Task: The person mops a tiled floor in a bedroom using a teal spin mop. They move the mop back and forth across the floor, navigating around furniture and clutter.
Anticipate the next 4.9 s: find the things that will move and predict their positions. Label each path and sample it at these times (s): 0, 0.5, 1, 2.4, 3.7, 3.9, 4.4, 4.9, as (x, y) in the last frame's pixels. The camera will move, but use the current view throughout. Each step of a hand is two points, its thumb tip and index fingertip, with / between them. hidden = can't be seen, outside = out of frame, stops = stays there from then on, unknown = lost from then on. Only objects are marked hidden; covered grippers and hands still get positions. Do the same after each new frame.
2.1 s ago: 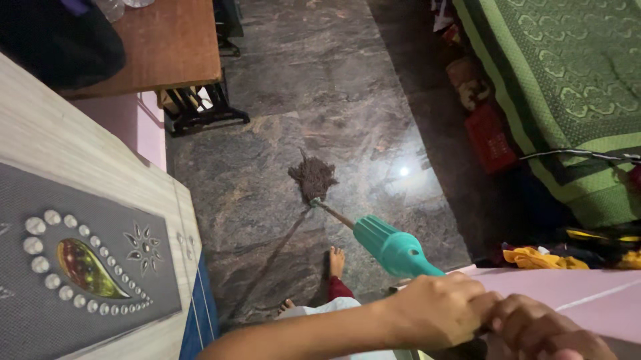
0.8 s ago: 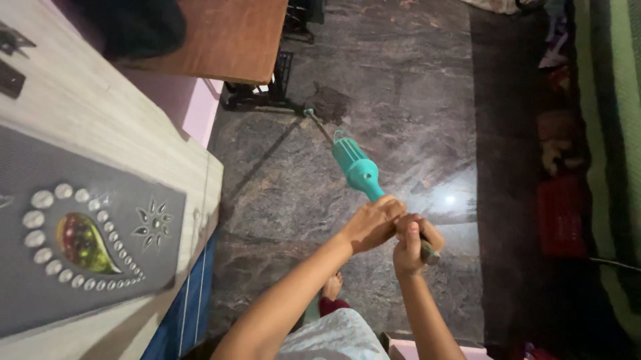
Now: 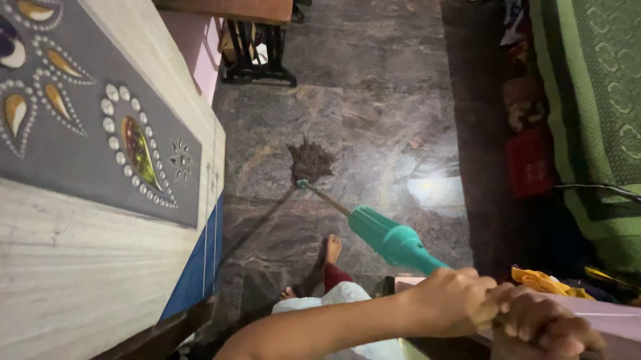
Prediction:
teal-handled string mop: (379, 231) (342, 161) (296, 85) (328, 188) (311, 253) (309, 292) (318, 216) (363, 126)
left hand: (500, 319)/(498, 294) (433, 218)/(432, 197) (345, 128)/(347, 120) (406, 252)/(406, 229) (340, 325)/(335, 324) outside (316, 282)/(309, 277) (365, 183)/(356, 175)
right hand: (566, 325)/(541, 337) (464, 211)/(454, 226) (343, 119)/(342, 127) (427, 258)/(420, 255) outside outside outside/(249, 347) (327, 216)/(325, 203)

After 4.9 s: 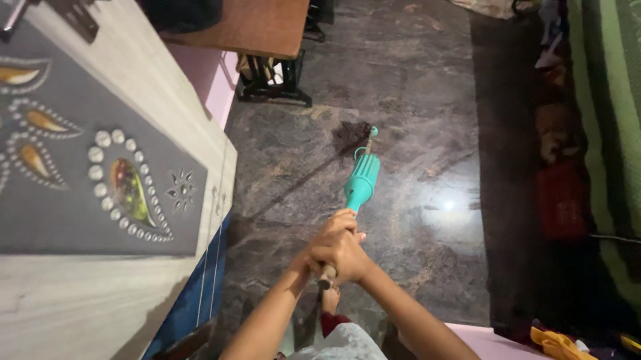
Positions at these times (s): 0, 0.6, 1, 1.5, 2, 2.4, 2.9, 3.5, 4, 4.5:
teal-handled string mop: (364, 177) (339, 267) (285, 353) (322, 298) (385, 195) (367, 246) (287, 352) (385, 235) (414, 217) (312, 352)
left hand: (364, 239)/(354, 230) (331, 350)/(326, 337) outside outside (363, 268)/(362, 266) (349, 316)/(332, 310) outside (351, 304)/(339, 299) (382, 279)/(374, 271) outside
right hand: (319, 276)/(318, 262) outside outside outside (333, 309)/(346, 304) outside/(272, 357) outside (285, 325)/(282, 314) (325, 290)/(333, 288) outside

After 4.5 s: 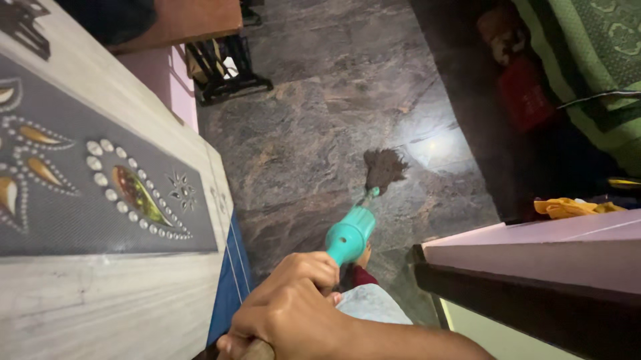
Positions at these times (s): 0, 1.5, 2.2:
teal-handled string mop: (353, 230) (413, 134) (375, 137)
left hand: (344, 293)/(322, 286) (399, 200)/(382, 186) (348, 184)/(332, 179)
right hand: (337, 300)/(338, 283) (340, 209)/(349, 202) (255, 191)/(270, 181)

